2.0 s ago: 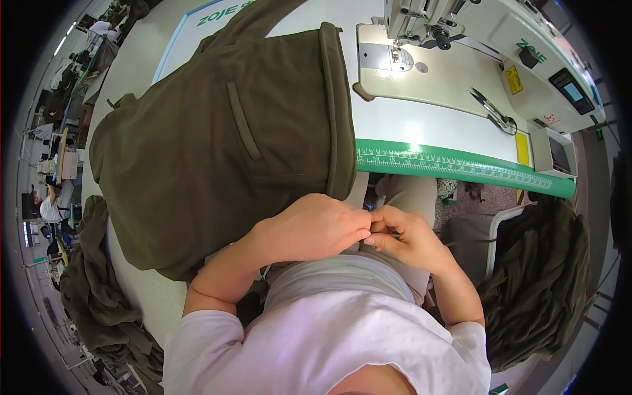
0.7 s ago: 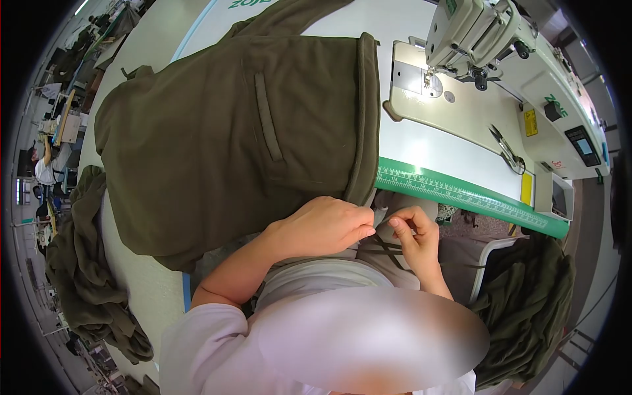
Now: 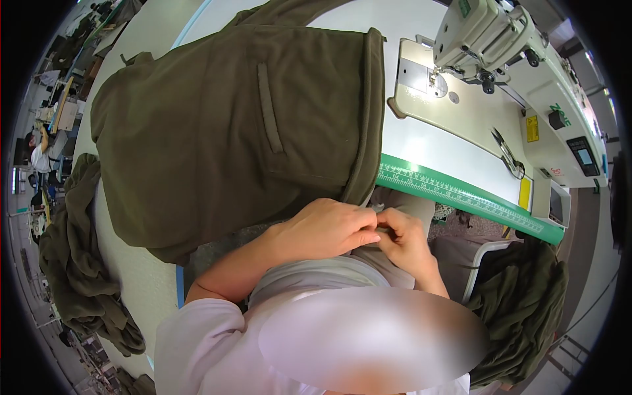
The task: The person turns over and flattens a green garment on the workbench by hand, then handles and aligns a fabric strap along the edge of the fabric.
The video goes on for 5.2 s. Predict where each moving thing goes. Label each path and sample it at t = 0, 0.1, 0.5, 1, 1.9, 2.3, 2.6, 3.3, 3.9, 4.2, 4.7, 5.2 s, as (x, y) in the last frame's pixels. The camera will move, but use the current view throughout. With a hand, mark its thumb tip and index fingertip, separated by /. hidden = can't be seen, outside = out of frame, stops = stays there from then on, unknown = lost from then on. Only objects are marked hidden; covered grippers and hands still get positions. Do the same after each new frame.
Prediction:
olive green fleece jacket: (240, 133) (240, 133) (224, 138) (214, 125) (261, 97) (238, 115) (238, 121) (199, 112) (269, 127) (273, 120) (283, 141) (274, 146)
left hand: (371, 238)/(365, 230) (360, 233)/(357, 221) (102, 175)/(96, 173) (61, 67)/(69, 47) (51, 80)/(58, 59) (47, 185)/(58, 177) (100, 146)/(100, 147) unknown
right hand: (373, 234)/(372, 224) (380, 217)/(384, 212) (360, 129)/(379, 113) (402, 126)/(400, 89) (400, 120)/(404, 95) (397, 124)/(400, 96) (394, 121)/(400, 93) (439, 71)/(423, 24) (395, 162)/(381, 149) (404, 122)/(393, 117) (409, 129)/(406, 85) (404, 137)/(399, 90)

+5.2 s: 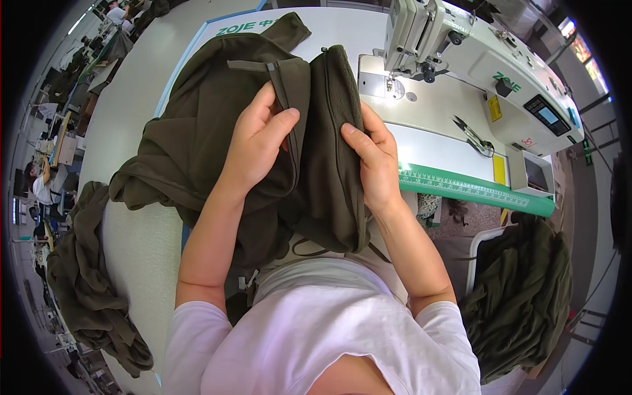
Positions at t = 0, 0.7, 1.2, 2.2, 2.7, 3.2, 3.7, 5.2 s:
olive green fleece jacket: (257, 153) (249, 155) (258, 158) (221, 141) (215, 143) (209, 140) (209, 142) (235, 150)
left hand: (294, 109)/(303, 82) (288, 110)/(298, 84) (249, 105)/(262, 73) (275, 142)/(284, 95) (272, 140)/(279, 121) (253, 138)/(281, 134) (247, 124)/(264, 123) (251, 196)/(228, 170)
right hand: (346, 127)/(341, 95) (358, 135)/(338, 103) (379, 128)/(357, 103) (315, 153)/(308, 107) (313, 163)/(301, 126) (295, 137)/(282, 112) (318, 143)/(312, 130) (336, 29)/(331, 20)

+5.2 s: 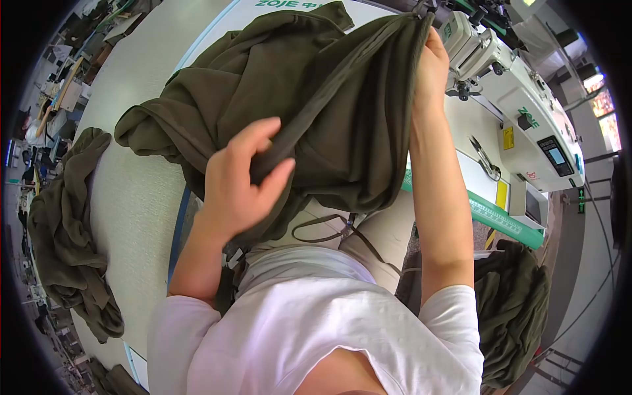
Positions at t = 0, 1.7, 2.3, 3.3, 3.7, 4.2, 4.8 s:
olive green fleece jacket: (281, 114) (195, 58) (232, 3) (286, 103) (281, 103) (276, 99) (283, 95)

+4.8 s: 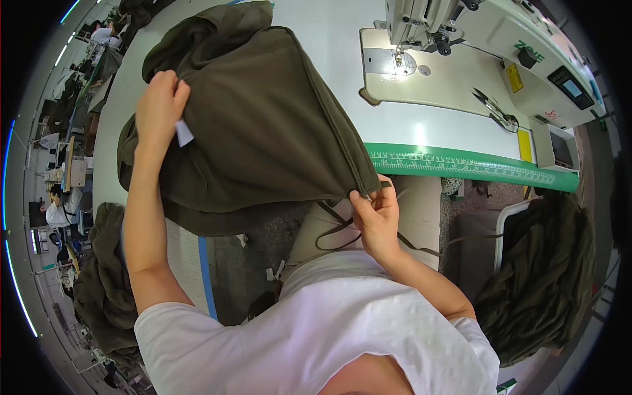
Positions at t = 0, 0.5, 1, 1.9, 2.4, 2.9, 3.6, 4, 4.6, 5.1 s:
olive green fleece jacket: (242, 128) (239, 128) (244, 101) (225, 109) (225, 109) (218, 109) (227, 106) (229, 106) (226, 109) (219, 117)
left hand: (184, 86)/(176, 91) (231, 106)/(229, 81) (243, 47)/(250, 38) (160, 68)/(157, 64) (203, 161)/(211, 146) (179, 148)/(187, 135) (216, 73)/(208, 53) (215, 78)/(209, 77) (219, 105)/(214, 89) (133, 94)/(136, 90)
right hand: (355, 193)/(363, 177) (341, 210)/(339, 194) (365, 134)/(368, 112) (330, 18)/(326, 11) (373, 125)/(348, 111) (354, 128)/(331, 102) (354, 140)/(334, 116) (356, 141)/(335, 117) (360, 128)/(340, 108) outside

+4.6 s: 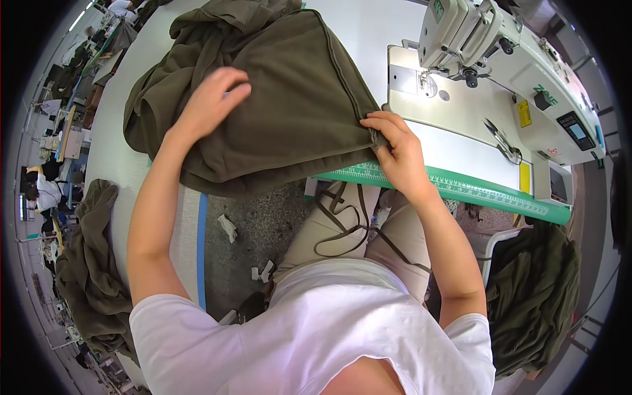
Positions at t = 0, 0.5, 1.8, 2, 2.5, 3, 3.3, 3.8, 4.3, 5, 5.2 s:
olive green fleece jacket: (252, 101) (247, 108) (244, 102) (240, 104) (249, 101) (249, 91) (250, 99) (248, 100) (253, 103) (241, 112) (240, 96)
left hand: (243, 95)/(240, 79) (156, 67)/(159, 63) (233, 48)/(234, 43) (197, 57)/(199, 46) (207, 91)/(204, 76) (212, 81)/(206, 66) (212, 82)/(205, 66) (215, 74)/(205, 56) (208, 78)/(196, 58) (218, 171)/(204, 134) (219, 140)/(207, 107)
right hand: (382, 143)/(367, 121) outside outside (391, 7)/outside (380, 82)/(368, 64) (307, 51)/(303, 45) (322, 59)/(318, 38) (308, 39)/(308, 38) (346, 53)/(340, 41) (320, 189)/(304, 141) (323, 166)/(307, 115)

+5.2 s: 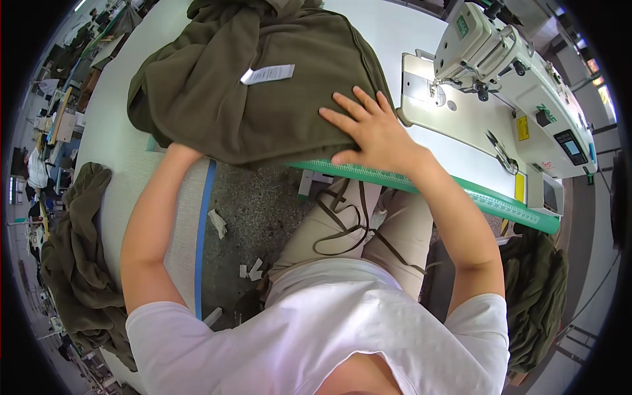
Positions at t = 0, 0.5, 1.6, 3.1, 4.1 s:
left hand: (230, 128)/(219, 92) (251, 135)/(257, 114) (231, 18)/(231, 19) (248, 23)/(246, 24) (253, 89)/(260, 96)
right hand: (338, 162)/(327, 110) (362, 82)/(354, 67) outside (311, 12)/(312, 17) (301, 35)/(295, 26)

